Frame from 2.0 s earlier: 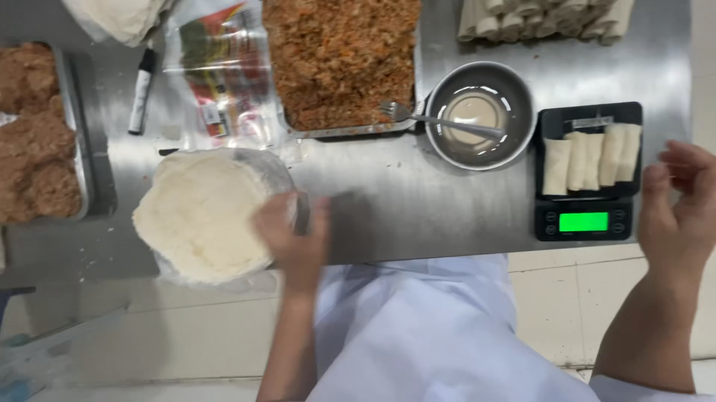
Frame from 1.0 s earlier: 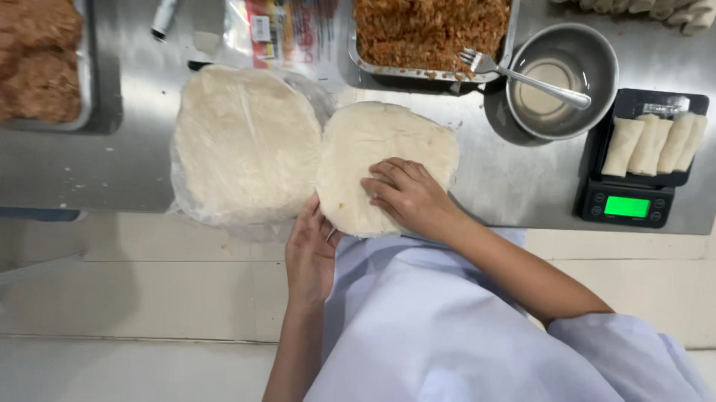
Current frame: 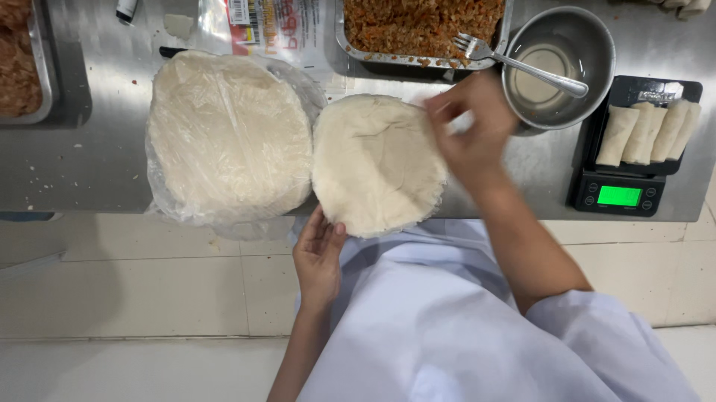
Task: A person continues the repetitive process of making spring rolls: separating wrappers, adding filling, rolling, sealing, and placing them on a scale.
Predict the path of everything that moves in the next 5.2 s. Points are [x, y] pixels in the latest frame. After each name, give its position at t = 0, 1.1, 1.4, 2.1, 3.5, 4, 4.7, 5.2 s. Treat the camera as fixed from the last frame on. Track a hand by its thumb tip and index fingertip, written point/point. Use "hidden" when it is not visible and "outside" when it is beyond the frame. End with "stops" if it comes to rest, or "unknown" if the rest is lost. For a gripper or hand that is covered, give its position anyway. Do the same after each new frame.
stack of round spring roll wrappers: [378, 165] [377, 160] [381, 163] [400, 155] [234, 143] stops
metal fork: [518, 65] [518, 65] [518, 65] [518, 65] [538, 33] [442, 37] [463, 154] [555, 92]
spring roll wrapper / spring roll: hidden hidden hidden hidden [417, 159] [413, 144] [409, 147] [415, 144]
left hand: [342, 227]/[324, 201] [362, 224]/[319, 194] [345, 204]/[333, 188] [362, 155]/[351, 165] [382, 99]/[381, 99] [390, 164]/[401, 154] [417, 226]/[413, 211] [413, 207]/[415, 201]
right hand: [426, 94]/[432, 108] [376, 209]/[372, 209] [384, 179]/[389, 175] [382, 181]/[384, 134] [581, 33]/[556, 36] [458, 33]/[447, 39] [487, 148]/[470, 153] [567, 85]/[538, 83]

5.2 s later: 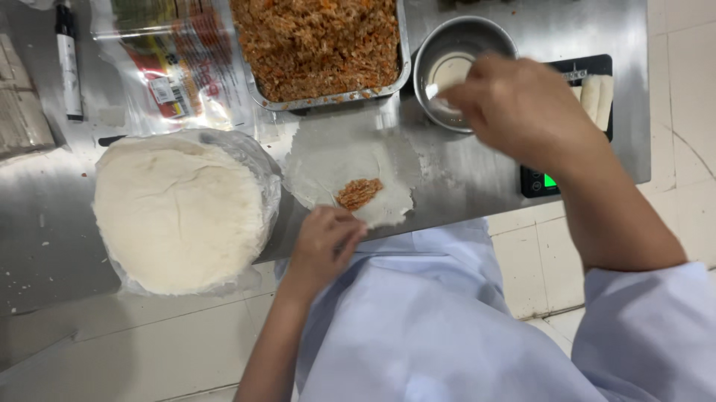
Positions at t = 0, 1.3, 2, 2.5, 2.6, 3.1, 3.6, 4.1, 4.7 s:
metal fork: [456, 103] [417, 75] stops
spring roll wrapper / spring roll: [351, 173] [350, 184] [340, 179] [343, 176] [342, 175] [337, 167] [330, 160] [359, 185] [340, 181]
left hand: [364, 232]/[365, 226] [366, 204]/[368, 194] [354, 217]/[345, 201] [357, 211]/[357, 206] [355, 208]/[352, 206] [337, 196]/[337, 186] [318, 180]/[316, 161] [348, 181]/[363, 174] [317, 179]/[328, 161]
right hand: [464, 95]/[441, 97] [400, 193]/[402, 179] [357, 211]/[350, 203] [358, 200]/[347, 193] [359, 195]/[352, 191] [350, 184]/[348, 180] [337, 164]/[324, 158] [432, 144]/[448, 118] [357, 213]/[350, 175]

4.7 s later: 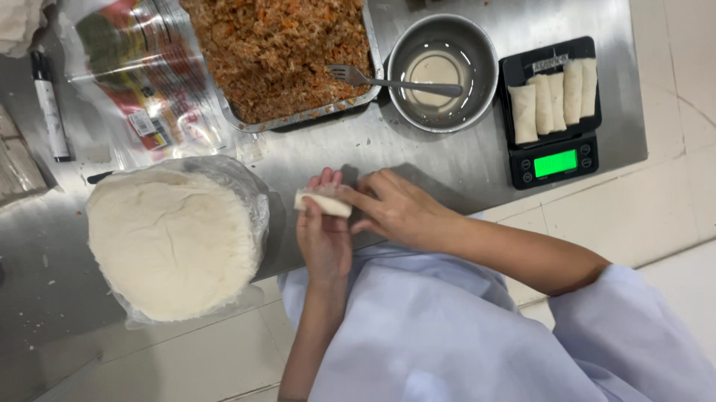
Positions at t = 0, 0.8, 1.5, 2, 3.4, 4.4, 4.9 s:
stack of round spring roll wrappers: [172, 243] [172, 243] [167, 241] [166, 244] [138, 284] [170, 233] [169, 239]
spring roll wrapper / spring roll: [323, 203] [326, 207] [567, 95] [596, 84] [590, 90] stops
spring roll wrapper / spring roll: hidden hidden hidden hidden [230, 275] outside [340, 200]
left hand: [306, 197]/[317, 176] [331, 217]/[318, 207] [162, 185]/[157, 215] [150, 210]/[153, 210] [190, 300]/[187, 312] outside [298, 230]/[279, 202]
right hand: [349, 228]/[337, 191] [333, 207]/[331, 198] [566, 120]/[573, 107] [590, 104]/[598, 96] [224, 262]/[167, 229] [180, 208]/[184, 174] [406, 82]/[413, 69]

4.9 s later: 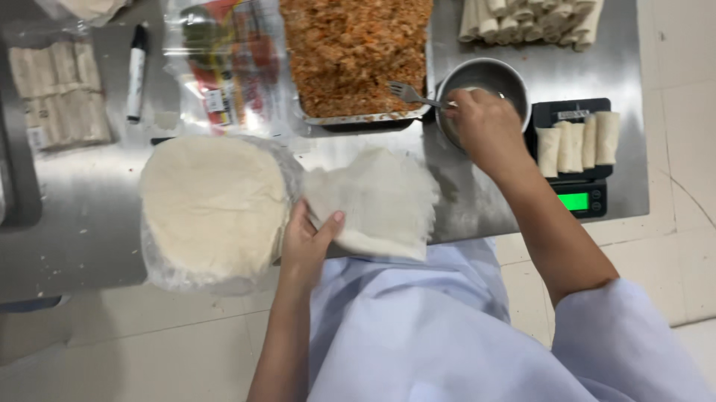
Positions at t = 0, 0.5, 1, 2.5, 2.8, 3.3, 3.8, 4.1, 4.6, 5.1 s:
metal fork: [445, 105] [420, 97] [410, 104] [426, 109] [413, 103] [391, 104] [421, 209] [462, 108] [448, 109] [448, 109]
spring roll wrapper / spring roll: [371, 203] [364, 194] [375, 193] [384, 204] [385, 200] [385, 200] [384, 200] [383, 200] [382, 180] [373, 176]
left hand: [335, 219]/[319, 193] [415, 183]/[403, 159] [430, 193]/[428, 188] [390, 259]/[388, 258] [348, 167]/[347, 154] [338, 142]/[346, 133] [358, 230]/[363, 221] [371, 260]/[367, 242] [363, 197]/[351, 194] [373, 201]/[375, 195]
right hand: [448, 110]/[456, 101] [451, 98]/[437, 98] [429, 106]/[421, 104] [470, 110]/[449, 109] [455, 102]/[442, 103] [414, 103]/[402, 100] [455, 197]/[446, 203] [491, 118]/[486, 118] [379, 222]/[378, 209] [389, 185]/[394, 180]

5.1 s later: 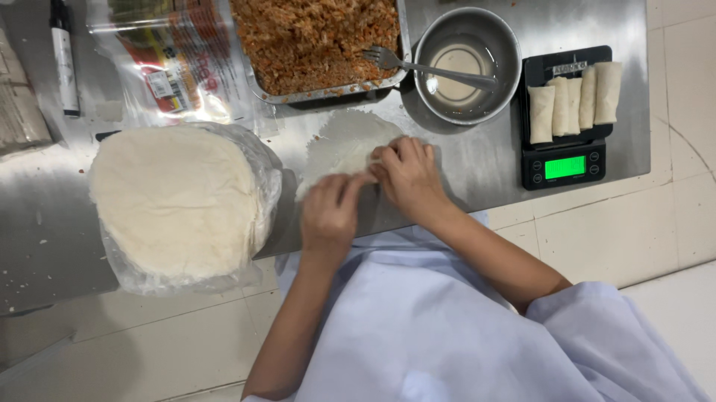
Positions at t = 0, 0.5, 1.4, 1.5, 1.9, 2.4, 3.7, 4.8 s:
spring roll wrapper / spring roll: [352, 154] [344, 155] [362, 176] [371, 174] [376, 167] [376, 167] [367, 182] [341, 188]
left hand: [353, 182]/[354, 175] [370, 187]/[367, 178] [345, 213]/[344, 207] [361, 212]/[359, 204] [381, 207]/[384, 199] [371, 200]/[366, 185] [359, 181]/[368, 165] [337, 202]/[329, 192]
right hand: [370, 163]/[375, 157] [364, 153]/[370, 143] [378, 206]/[374, 199] [383, 206]/[377, 200] [391, 196]/[379, 188] [384, 187]/[382, 182] [446, 131]/[457, 128] [342, 195]/[341, 184]

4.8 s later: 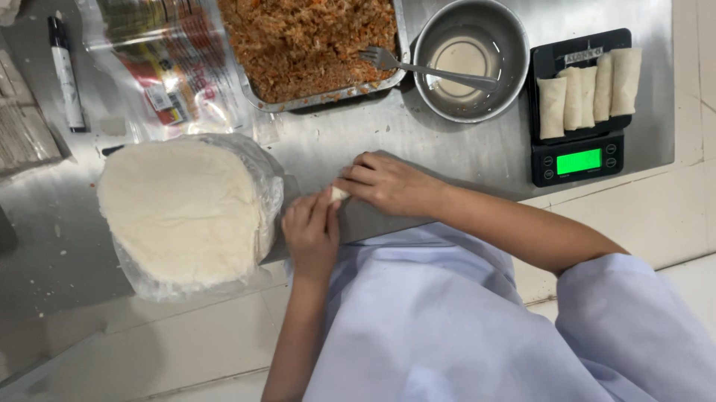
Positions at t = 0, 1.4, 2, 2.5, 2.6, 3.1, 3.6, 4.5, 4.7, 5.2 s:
stack of round spring roll wrappers: [179, 212] [194, 210] [182, 253] [155, 228] [173, 218] [187, 201] [194, 206] stops
spring roll wrapper / spring roll: [339, 192] [601, 97] stops
thin spring roll wrapper: hidden [172, 248] [149, 310] [123, 327] [99, 348] [231, 288] [365, 176] [362, 208] [370, 206] [352, 208]
left hand: [338, 202]/[330, 193] [132, 268]/[146, 217] [65, 355]/[10, 348] [91, 363]/[71, 351] [82, 388]/[61, 377] [204, 353]/[198, 333] [354, 264]/[341, 235] [318, 230]/[317, 218] [336, 228]/[314, 199] [308, 205]/[303, 190]
right hand: [341, 198]/[340, 186] [181, 196]/[161, 151] [143, 259]/[163, 247] [169, 205]/[192, 195] [185, 188]/[203, 175] [275, 190]/[243, 162] [348, 256]/[338, 221] [389, 186]/[385, 176] [398, 181]/[398, 178] [369, 190]/[357, 173]

